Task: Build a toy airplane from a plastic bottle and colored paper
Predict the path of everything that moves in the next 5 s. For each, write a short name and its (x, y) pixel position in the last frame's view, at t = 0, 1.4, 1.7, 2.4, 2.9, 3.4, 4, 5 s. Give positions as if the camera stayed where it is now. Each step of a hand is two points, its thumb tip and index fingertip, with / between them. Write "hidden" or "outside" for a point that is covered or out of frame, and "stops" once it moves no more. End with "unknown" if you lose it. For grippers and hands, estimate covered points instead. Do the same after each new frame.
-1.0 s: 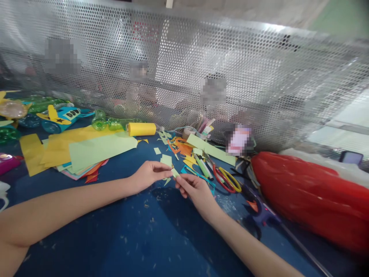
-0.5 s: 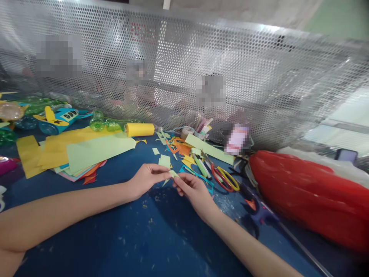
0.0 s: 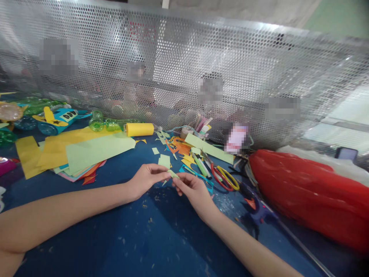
dark blue hot glue gun: (261, 209) (261, 209) (261, 209) hidden hidden (204, 161) hidden (191, 190)
left hand: (172, 174)/(172, 176) (171, 175)/(171, 177) (171, 177)/(170, 177) (170, 176)/(169, 175) (170, 175)/(168, 175) (166, 170)/(166, 169) (168, 173)/(168, 171) (168, 174)/(169, 172)
right hand: (172, 178)/(171, 180) (169, 182)/(168, 183) (168, 185)/(168, 186) unknown

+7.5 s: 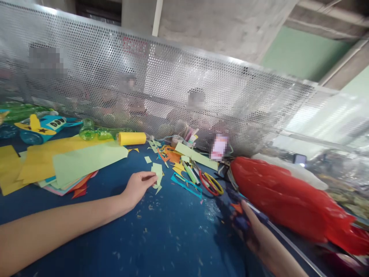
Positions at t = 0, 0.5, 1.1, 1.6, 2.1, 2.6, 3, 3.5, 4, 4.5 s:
small light green paper strip: (159, 181) (159, 181) (163, 184) (166, 189) stops
dark blue hot glue gun: (242, 209) (250, 216) (252, 220) stops
left hand: (158, 177)/(158, 176) (159, 177)/(159, 176) (163, 181)/(163, 180) (166, 187)/(166, 186) (167, 191)/(166, 190) (166, 189)/(168, 189) (166, 190)/(167, 190) (166, 188)/(167, 189) (165, 187)/(166, 185) (165, 188)/(166, 190)
right hand: (234, 202)/(233, 207) (242, 207)/(260, 231) (164, 194)/(165, 190) (163, 197)/(165, 196) (165, 197)/(164, 198) (166, 195)/(163, 197) stops

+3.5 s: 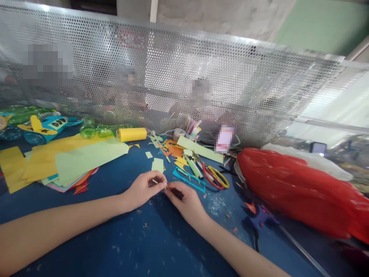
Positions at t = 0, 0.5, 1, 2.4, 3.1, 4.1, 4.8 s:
small light green paper strip: (165, 187) (165, 185) (165, 185) (165, 184) (168, 184) (189, 173) hidden
left hand: (166, 184)/(167, 184) (165, 182)/(166, 180) (165, 183)/(166, 185) (164, 183)/(165, 179) (164, 184)/(165, 184) (152, 175)/(156, 167) (157, 180)/(160, 170)
right hand: (167, 190)/(164, 191) (167, 190)/(165, 191) (167, 189)/(165, 190) (169, 187)/(166, 186) (170, 186)/(169, 185) (191, 173)/(186, 173) (189, 176)/(185, 176)

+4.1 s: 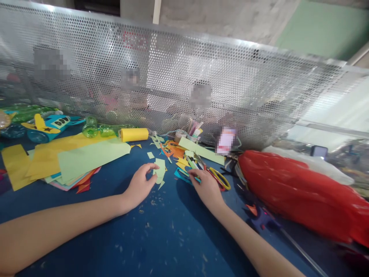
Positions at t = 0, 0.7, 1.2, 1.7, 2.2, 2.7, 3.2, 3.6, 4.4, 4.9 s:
dark blue hot glue gun: (262, 218) (262, 218) (262, 218) (247, 203) (229, 185) (186, 176) (180, 192) stops
rounded light green paper cutout: (159, 175) (158, 175) (158, 176) (157, 173) (157, 174) (162, 169) (164, 184) stops
left hand: (154, 175)/(158, 168) (158, 181)/(162, 170) (159, 181)/(158, 174) (158, 177)/(157, 175) (154, 173)/(158, 175) (159, 165)/(159, 160) (165, 170)/(169, 171) (165, 170)/(169, 171) (164, 172)/(169, 173) (164, 171)/(169, 175)
right hand: (192, 174)/(188, 174) (190, 177)/(187, 177) (203, 182)/(206, 184) unknown

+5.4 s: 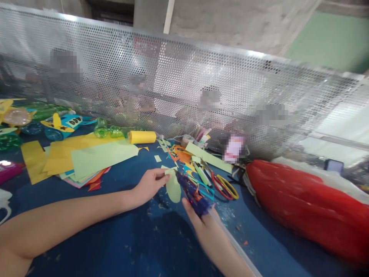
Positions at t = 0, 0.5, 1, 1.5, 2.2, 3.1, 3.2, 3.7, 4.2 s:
dark blue hot glue gun: (194, 194) (188, 198) (210, 195) (264, 219) (260, 221) stops
rounded light green paper cutout: (173, 187) (172, 189) (171, 187) (171, 188) (170, 187) (170, 193) stops
right hand: (187, 197)/(182, 196) (182, 204)/(179, 204) (200, 198)/(196, 204) (265, 210)/(274, 236) (197, 181)/(195, 184) (181, 177)/(180, 178) (181, 178)/(178, 179) (179, 179)/(177, 183) (179, 179)/(177, 184)

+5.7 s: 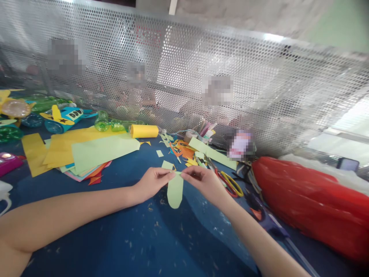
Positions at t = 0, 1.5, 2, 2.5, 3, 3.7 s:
left hand: (176, 174)/(182, 174) (175, 175)/(176, 174) (175, 175)/(176, 176) (175, 177)/(176, 176) (174, 174)/(174, 173) (172, 173)/(175, 170)

